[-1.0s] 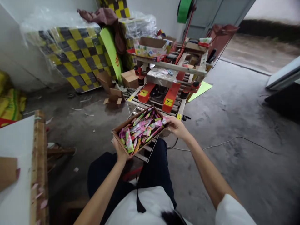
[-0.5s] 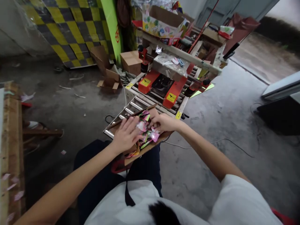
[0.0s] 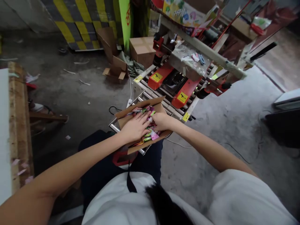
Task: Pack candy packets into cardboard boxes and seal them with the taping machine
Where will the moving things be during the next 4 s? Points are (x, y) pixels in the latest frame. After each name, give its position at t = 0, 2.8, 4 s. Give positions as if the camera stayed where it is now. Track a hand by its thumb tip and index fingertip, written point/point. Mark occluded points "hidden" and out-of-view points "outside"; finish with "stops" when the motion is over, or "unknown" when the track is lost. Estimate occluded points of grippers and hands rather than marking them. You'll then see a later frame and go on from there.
brown cardboard box of candy packets: (142, 126) (152, 119) (153, 118)
left hand: (149, 129)/(151, 118) (147, 102)/(152, 99) (152, 113)/(154, 105)

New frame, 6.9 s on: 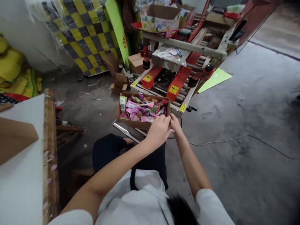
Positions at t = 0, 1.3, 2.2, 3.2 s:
left hand: (171, 128)/(168, 122) (142, 117)/(151, 105) (146, 110)/(149, 101) (142, 109)/(142, 111)

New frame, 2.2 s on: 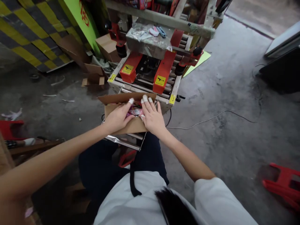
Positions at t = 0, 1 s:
left hand: (133, 114)/(134, 102) (128, 112)/(129, 113)
right hand: (141, 114)/(140, 101) (130, 109)/(132, 94)

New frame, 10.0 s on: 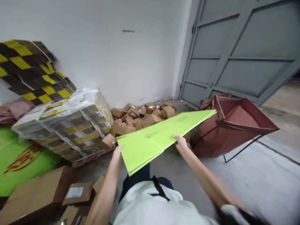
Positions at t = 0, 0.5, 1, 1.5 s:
lime green flattened carton: (159, 136) (166, 116) (170, 133) (179, 124)
right hand: (172, 136)/(175, 134) (175, 121)/(178, 118) (182, 136)/(184, 134) (188, 130)/(190, 128)

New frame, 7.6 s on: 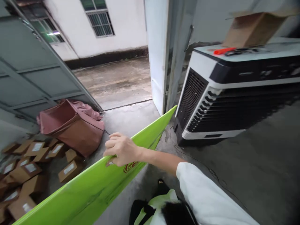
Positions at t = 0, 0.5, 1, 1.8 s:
lime green flattened carton: (105, 181) (92, 133) (93, 118) (80, 101)
right hand: (105, 160)/(107, 156) (102, 118)/(104, 116) (84, 104)/(85, 104) (68, 98)/(65, 99)

